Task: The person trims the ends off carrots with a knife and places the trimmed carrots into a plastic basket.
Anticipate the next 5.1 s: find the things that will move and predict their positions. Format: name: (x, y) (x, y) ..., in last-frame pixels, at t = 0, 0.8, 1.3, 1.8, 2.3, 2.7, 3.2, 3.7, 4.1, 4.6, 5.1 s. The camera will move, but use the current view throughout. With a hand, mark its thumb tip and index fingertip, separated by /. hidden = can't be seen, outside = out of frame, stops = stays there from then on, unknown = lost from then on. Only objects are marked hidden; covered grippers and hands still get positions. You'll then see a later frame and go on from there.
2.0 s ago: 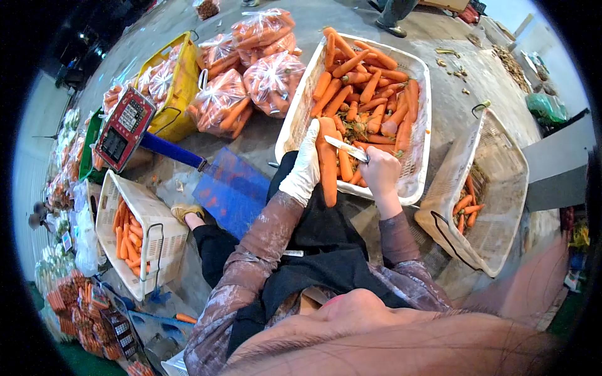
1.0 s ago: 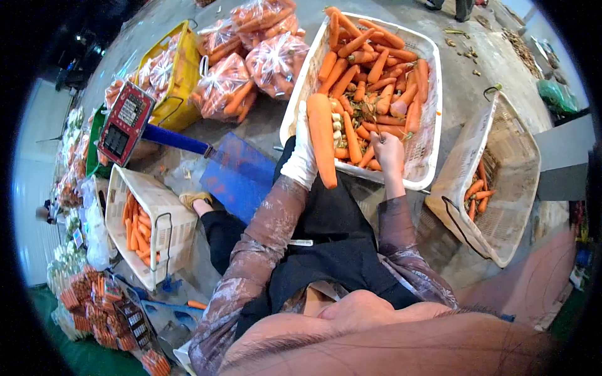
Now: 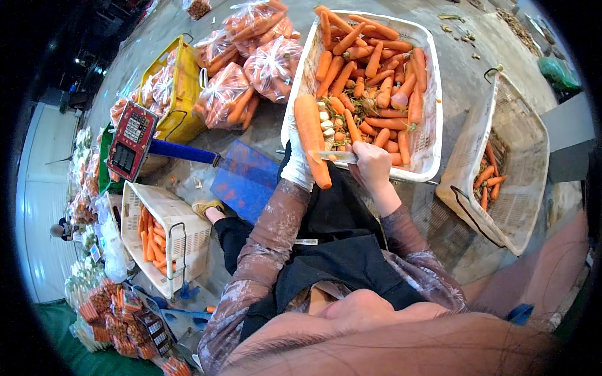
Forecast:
small knife: (339, 156) (332, 145) (390, 111) (358, 141) (434, 112) (408, 103) (371, 93) (409, 113) (446, 159) (467, 193) (477, 213)
large thick carrot: (311, 140) (314, 142) (316, 143) (330, 142) (501, 181) stops
long tapered carrot: (353, 127) (353, 127) (353, 127) (353, 127) (353, 127) (353, 127) (372, 105) (332, 116) (365, 128) (428, 152) (391, 139)
dirty beige plastic basket with a few carrots and scraps: (496, 164) (496, 164) (496, 164) (496, 164) (496, 164) (496, 164) (496, 164) (496, 164) (496, 164) (503, 175) (479, 186)
left hand: (296, 110)/(324, 106) (302, 117)/(318, 112) (293, 111)/(315, 109) (296, 105)/(319, 107) (307, 110)/(326, 113) (318, 109)/(325, 109) (342, 127)/(354, 99) (337, 124)/(339, 119) (345, 132)/(347, 126) (395, 164)/(399, 159) (356, 152)/(361, 141)
right hand: (349, 149)/(356, 153) (343, 138)/(347, 142) (366, 121)/(366, 134) (347, 162)/(339, 164) (413, 110)/(412, 107) (350, 148)/(359, 145) (365, 109)/(351, 113) (389, 122)/(392, 132) (483, 164)/(484, 164) (458, 210)/(457, 216) (471, 216)/(471, 216)

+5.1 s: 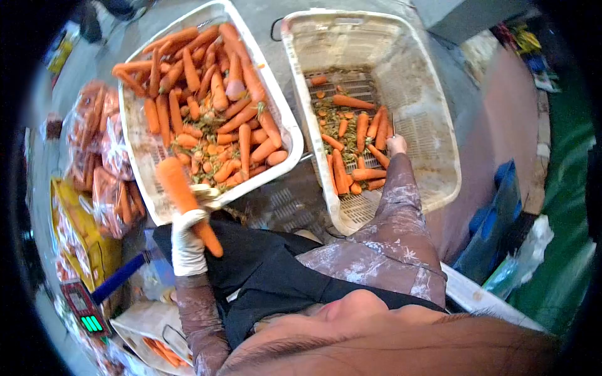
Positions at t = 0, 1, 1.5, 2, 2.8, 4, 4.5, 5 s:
small knife: (392, 130) (419, 107) (241, 163) (172, 226) (179, 215) hidden (215, 282) (209, 183)
large thick carrot: (382, 129) (380, 105) (210, 171) (181, 209) (198, 185) (313, 72) (357, 155) (357, 155)
long tapered carrot: (189, 206) (155, 236) (151, 260) (150, 278) (152, 271) (156, 281) (154, 276) (148, 315)
left hand: (194, 215)/(198, 192) (149, 239)/(149, 215) (146, 261)/(139, 228) (145, 286)/(130, 257) (144, 277)/(138, 249) (154, 288)/(144, 266) (136, 279)/(139, 259) (137, 314)/(135, 305)
right hand: (388, 137)/(389, 136) (407, 116)/(396, 118) (236, 218)/(221, 178) (192, 269)/(170, 234) (184, 226)/(192, 230) (256, 223)/(216, 198) (241, 313)/(246, 307) (221, 211)/(230, 212)

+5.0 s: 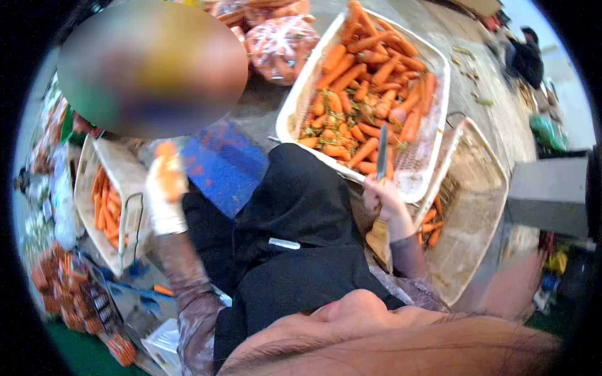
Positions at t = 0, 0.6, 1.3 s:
small knife: (382, 157) (359, 145) (413, 108)
slender carrot: (363, 152) (363, 152) (347, 131)
left hand: (159, 158)/(170, 150) (227, 130)/(239, 128) (354, 135)/(353, 139)
right hand: (367, 180)/(369, 187) (375, 147)/(371, 144) (403, 121)/(414, 120)

